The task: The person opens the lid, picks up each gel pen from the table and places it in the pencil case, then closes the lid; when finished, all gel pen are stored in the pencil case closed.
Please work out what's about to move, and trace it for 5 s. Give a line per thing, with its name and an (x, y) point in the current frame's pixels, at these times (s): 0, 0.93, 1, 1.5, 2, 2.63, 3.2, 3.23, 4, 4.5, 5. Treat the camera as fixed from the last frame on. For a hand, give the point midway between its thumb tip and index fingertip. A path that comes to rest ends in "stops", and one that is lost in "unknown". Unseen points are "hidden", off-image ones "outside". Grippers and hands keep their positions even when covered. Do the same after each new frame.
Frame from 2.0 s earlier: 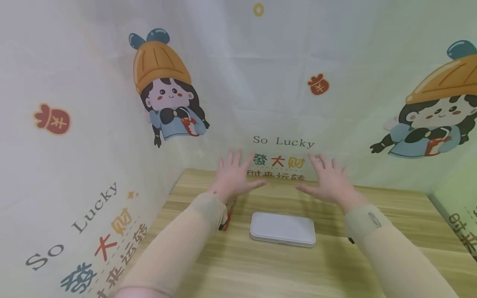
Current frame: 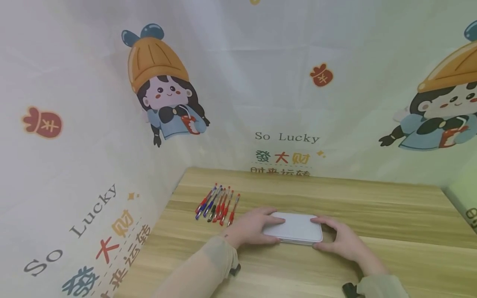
white hinged pencil case: (291, 228) (290, 228) (290, 229) (289, 226) (288, 219) stops
left hand: (274, 224) (274, 224) (274, 224) (273, 208) (264, 189) (229, 180) (201, 194) (200, 194) (202, 199) (200, 197) (210, 193)
right hand: (300, 227) (299, 228) (300, 227) (304, 220) stops

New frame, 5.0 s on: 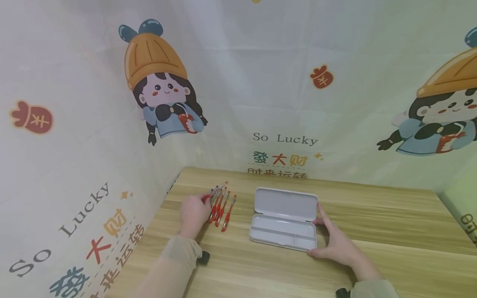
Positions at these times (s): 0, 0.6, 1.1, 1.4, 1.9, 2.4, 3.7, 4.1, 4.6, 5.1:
red gel pen: (208, 196) (234, 195) (259, 201) (271, 208) (282, 218) (281, 223) (280, 228) stops
left hand: (206, 194) (228, 193) (250, 198) (260, 204) (268, 213) (267, 217) (223, 186) (208, 186) (198, 193) (198, 198)

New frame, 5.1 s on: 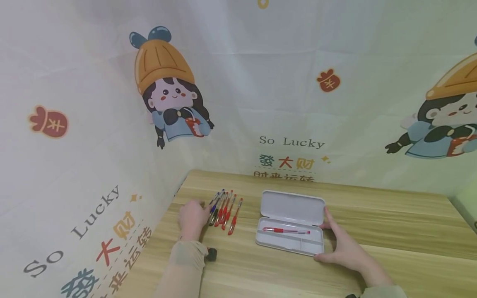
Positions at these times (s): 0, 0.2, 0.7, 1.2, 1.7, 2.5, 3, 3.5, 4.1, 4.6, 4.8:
blue gel pen: (210, 204) (209, 205) (207, 207) (213, 203) (233, 199) (271, 212) (282, 227) (286, 233) stops
left hand: (205, 201) (205, 203) (205, 204) (213, 199) (231, 196) (264, 208) (276, 222) (278, 226) (276, 222) (274, 212) (269, 205)

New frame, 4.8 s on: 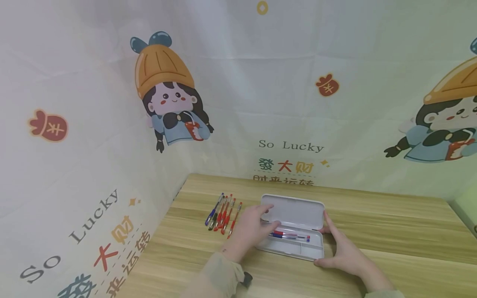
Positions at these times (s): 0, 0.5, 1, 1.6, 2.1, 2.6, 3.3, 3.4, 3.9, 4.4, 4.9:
blue gel pen: (214, 209) (214, 209) (214, 209) (214, 209) (214, 209) (214, 210) (215, 208) (218, 206) (237, 203) (263, 208) (283, 225)
left hand: (269, 209) (241, 193) (224, 194) (211, 200) (210, 205) (212, 208) (213, 204) (216, 203) (233, 201) (253, 206) (269, 220)

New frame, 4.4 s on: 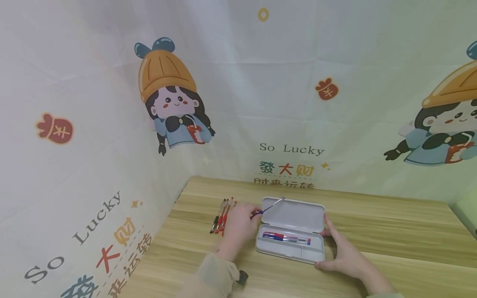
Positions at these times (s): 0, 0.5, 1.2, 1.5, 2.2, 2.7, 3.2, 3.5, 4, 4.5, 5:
blue gel pen: (264, 210) (283, 227) (288, 240) stops
left hand: (254, 209) (270, 223) (276, 232) (276, 233) (273, 224) (260, 209) (241, 200) (232, 199) (219, 200) (214, 205) (215, 211)

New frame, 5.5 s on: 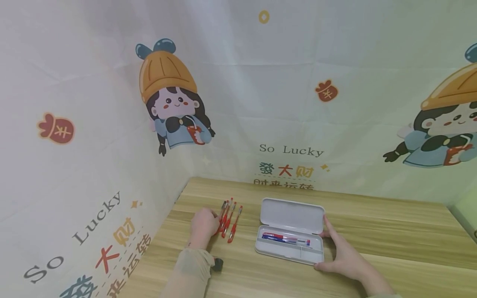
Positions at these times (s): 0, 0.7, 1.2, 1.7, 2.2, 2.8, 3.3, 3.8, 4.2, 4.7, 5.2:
black gel pen: (218, 216) (222, 212) (237, 211) (261, 214) (279, 227) (286, 238) stops
left hand: (216, 214) (218, 207) (234, 206) (254, 211) (268, 224) (275, 232) (277, 233) (275, 229) (266, 219) (248, 206) (225, 202)

